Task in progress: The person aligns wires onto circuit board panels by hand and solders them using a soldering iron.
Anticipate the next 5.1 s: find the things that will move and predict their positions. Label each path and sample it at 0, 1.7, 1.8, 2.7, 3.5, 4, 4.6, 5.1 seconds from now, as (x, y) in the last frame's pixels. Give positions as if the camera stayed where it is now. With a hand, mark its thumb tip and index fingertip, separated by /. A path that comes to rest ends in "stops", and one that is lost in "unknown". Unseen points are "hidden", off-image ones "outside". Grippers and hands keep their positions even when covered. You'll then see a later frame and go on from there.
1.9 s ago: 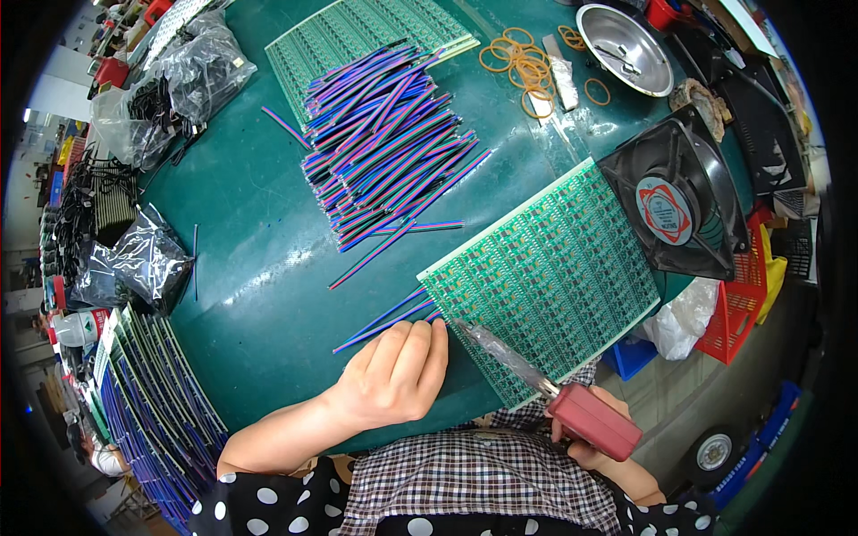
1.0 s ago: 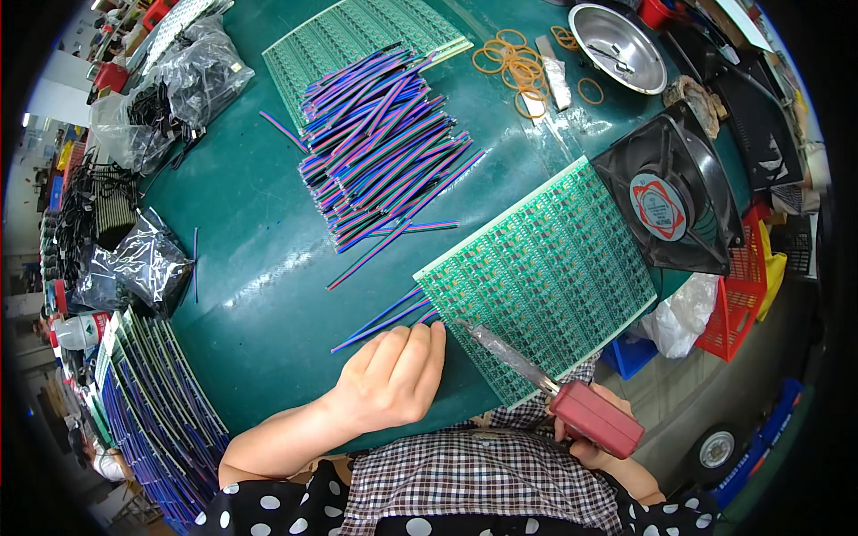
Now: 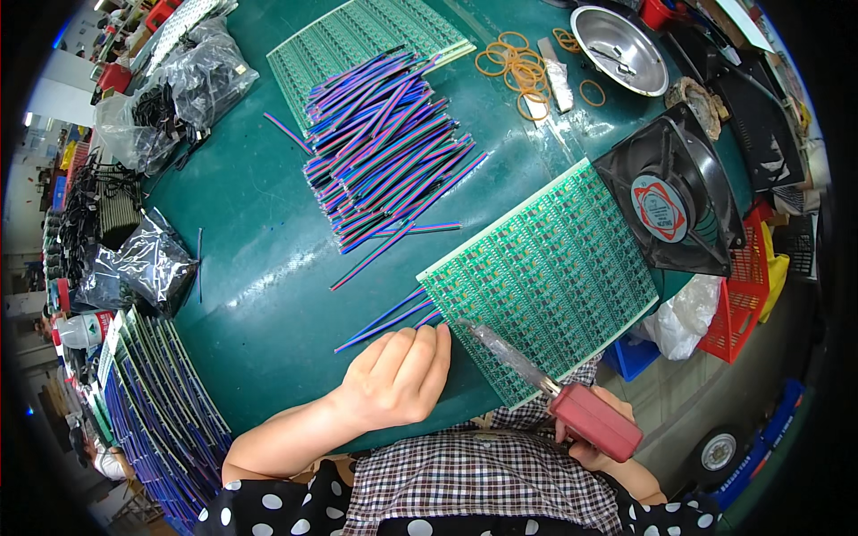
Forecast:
red soldering gun: (575, 410) (579, 403) (579, 403) (616, 392) (606, 401) (576, 404) (569, 406) (567, 407)
multicolour ribbon wire: (422, 320) (424, 319) (424, 319) (392, 341) stops
multicolour ribbon wire: (420, 229) (420, 229) (420, 229) hidden (436, 325) stops
left hand: (426, 351)/(437, 328) (427, 351)/(438, 329) (427, 351)/(438, 329) (435, 241)/(442, 223) (426, 357)/(443, 333) stops
right hand: (556, 463)/(588, 381) (554, 452)/(573, 383) (554, 452)/(574, 383) (601, 447)/(592, 384) (589, 452)/(598, 379) (554, 453)/(571, 384) (543, 452)/(570, 386) (549, 460)/(574, 387)

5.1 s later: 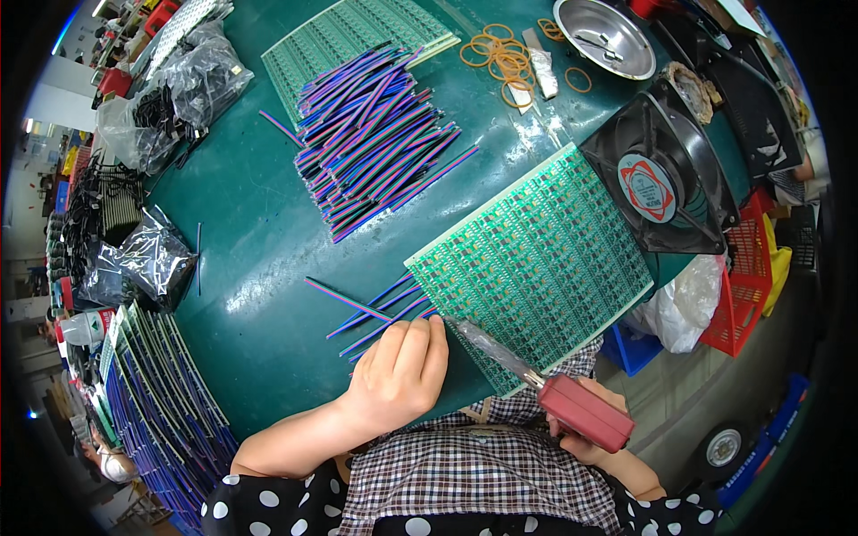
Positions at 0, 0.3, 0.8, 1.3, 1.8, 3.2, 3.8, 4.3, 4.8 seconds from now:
red soldering gun: (563, 398) (564, 403) (570, 400) (576, 398) (595, 388) (566, 403) (576, 404) stops
multicolour ribbon wire: (425, 314) (424, 315) (424, 314) (424, 314) (390, 337) stops
multicolour ribbon wire: (351, 300) (351, 300) (351, 300) (351, 300) (316, 279) (399, 339) stops
left hand: (421, 347)/(434, 317) (423, 344)/(435, 318) (423, 347)/(434, 317) (425, 343)/(433, 320) (377, 332)/(391, 305) (426, 347)/(439, 326) (424, 357)/(439, 326) (427, 351)/(440, 327) (432, 343)/(438, 332)
right hand: (545, 452)/(570, 378) (543, 454)/(582, 373) (555, 453)/(575, 375) (557, 451)/(573, 378) (577, 440)/(602, 361) (551, 451)/(558, 400) (566, 455)/(566, 395) (550, 451)/(569, 385) (550, 457)/(580, 379)

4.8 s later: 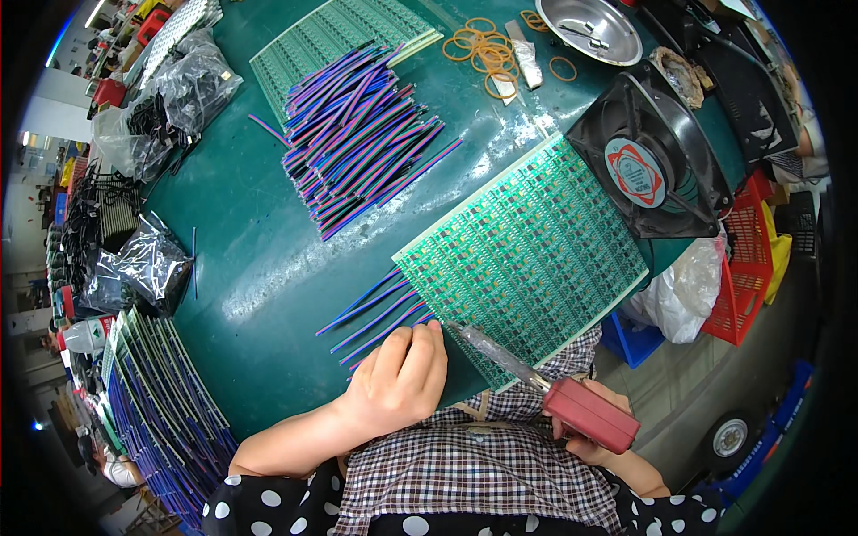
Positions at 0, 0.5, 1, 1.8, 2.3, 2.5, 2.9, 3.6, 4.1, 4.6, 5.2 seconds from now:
red soldering gun: (568, 401) (566, 403) (567, 402) (569, 399) (575, 398) (582, 394) (571, 395) (577, 393) (605, 376) (621, 378) (577, 401)
multicolour ribbon wire: (422, 170) (422, 170) (422, 170) (422, 170) (422, 170) (422, 170) (422, 170) (422, 170) (441, 152) (441, 171) (430, 329)
left hand: (424, 339)/(429, 327) (423, 337)/(427, 325) (421, 345)/(427, 325) (423, 350)/(429, 326) (424, 350)/(429, 327) (425, 352)/(431, 326) (419, 358)/(431, 327) (422, 358)/(431, 327) (430, 188)/(429, 173) (439, 192)/(432, 187) (425, 352)/(437, 333)
right hand: (550, 452)/(578, 371) (544, 457)/(585, 373) (546, 454)/(582, 376) (550, 454)/(587, 369) (561, 452)/(578, 378) (559, 449)/(579, 375) (557, 453)/(570, 378) (557, 448)/(573, 375) (591, 432)/(592, 360) (611, 434)/(613, 360) (558, 453)/(576, 379)

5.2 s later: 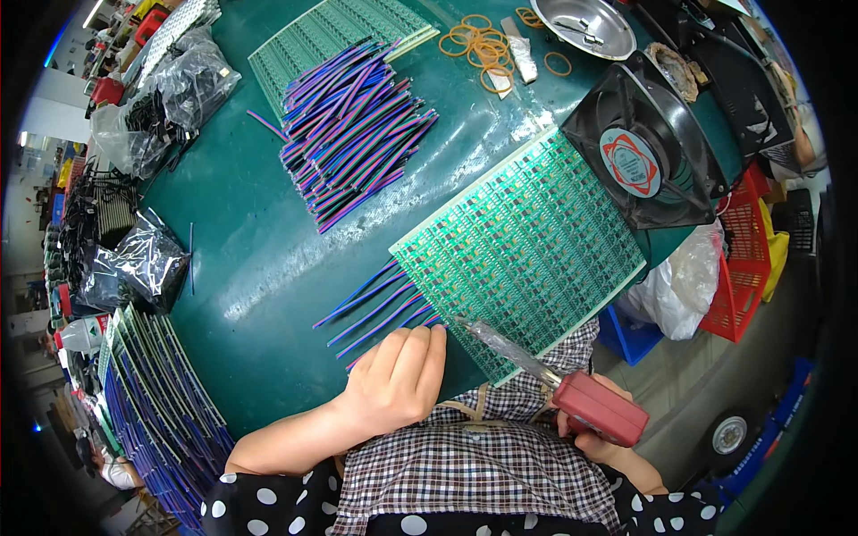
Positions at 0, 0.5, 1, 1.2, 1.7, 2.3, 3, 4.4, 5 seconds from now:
red soldering gun: (576, 395) (568, 398) (566, 403) (570, 404) (567, 405) (568, 400) (572, 399) (598, 379) (599, 377)
multicolour ribbon wire: (428, 323) (426, 322) (427, 322) (427, 322) (426, 321) (427, 323) (424, 324) (400, 359) (400, 359)
left hand: (423, 346)/(435, 327) (423, 346)/(435, 324) (424, 348)/(434, 324) (425, 350)/(434, 326) (423, 351)/(435, 325) (426, 349)/(435, 326) (426, 352)/(435, 329) (377, 181)/(376, 169) (376, 251)/(371, 235)
right hand: (558, 449)/(575, 373) (557, 448)/(562, 389) (545, 460)/(573, 382) (556, 463)/(573, 387) (550, 463)/(574, 386) (548, 454)/(584, 374) (550, 456)/(576, 376) (591, 434)/(591, 359) (601, 433)/(583, 371)

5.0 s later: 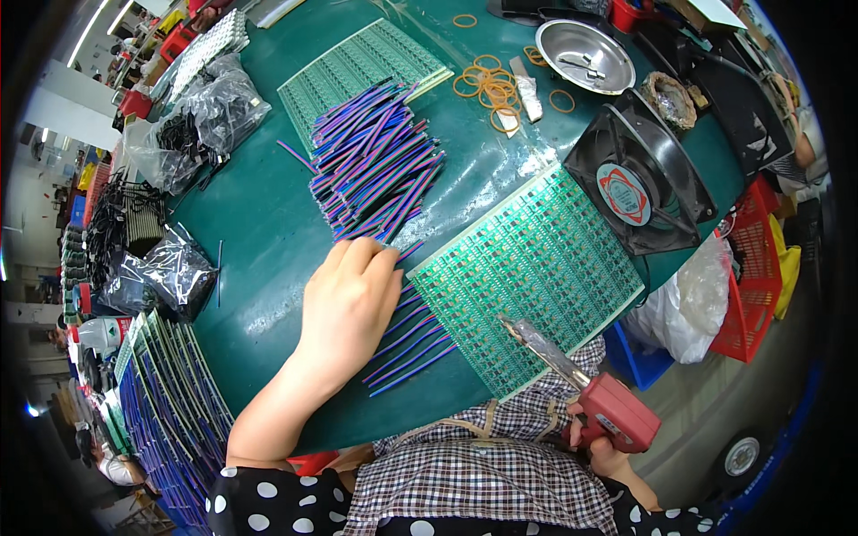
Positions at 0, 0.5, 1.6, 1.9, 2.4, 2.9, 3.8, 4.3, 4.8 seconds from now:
red soldering gun: (601, 397) (602, 397) (574, 422) (569, 423) (570, 425) (575, 429) (575, 425) (599, 434) (577, 419)
multicolour ribbon wire: (406, 252) (400, 238) (447, 349) stops
left hand: (393, 276)/(390, 262) (388, 248)/(390, 238) (439, 371)/(452, 353) (441, 371)/(450, 353) (442, 371)/(449, 355) (443, 374)/(451, 355) (442, 376)/(455, 354) (446, 382)/(460, 353) (446, 383)/(458, 354)
right hand: (600, 449)/(586, 392) (600, 449)/(590, 386) (561, 469)/(565, 418) (551, 470)/(576, 406) (557, 475)/(577, 405) (562, 477)/(576, 417) (560, 475)/(580, 408) (565, 477)/(601, 414) (552, 454)/(578, 404)

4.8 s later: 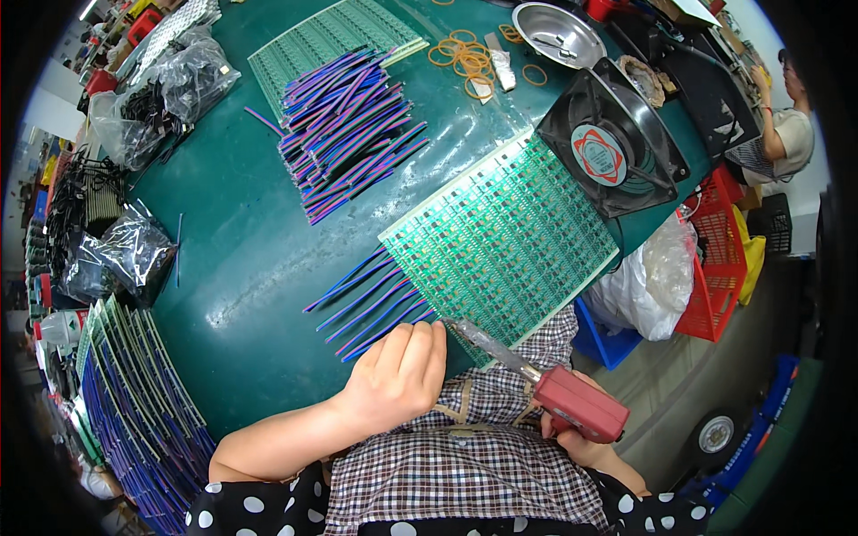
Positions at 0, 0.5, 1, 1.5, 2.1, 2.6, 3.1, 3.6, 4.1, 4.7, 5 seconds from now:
red soldering gun: (558, 390) (555, 398) (784, 390) (777, 223) (709, 247) (692, 256) (666, 316) (647, 322) (649, 321) (624, 362) (598, 377)
multicolour ribbon wire: (426, 316) (424, 316) (379, 322) hidden hidden hidden (401, 350) (401, 350) (401, 350) hidden hidden
multicolour ribbon wire: hidden hidden hidden hidden hidden (386, 172) (393, 189) (342, 228) (342, 225) (437, 317) (440, 333)
left hand: (424, 356)/(435, 322) (425, 352)/(433, 325) (416, 342)/(426, 317) (427, 325)/(431, 320) (375, 198)/(377, 175) (359, 189)/(359, 186) (378, 211)/(397, 183) (324, 234)/(326, 221) (354, 208)/(350, 205) (423, 325)/(426, 312) (423, 361)/(441, 335)
right hand: (536, 428)/(558, 375) (536, 450)/(564, 381) (739, 468)/(771, 377) (744, 236)/(774, 207) (731, 270)/(705, 234) (712, 277)/(682, 247) (683, 341)/(635, 325) (662, 351)/(636, 315) (666, 347)/(634, 325) (635, 401)/(608, 350) (587, 427)/(574, 373)

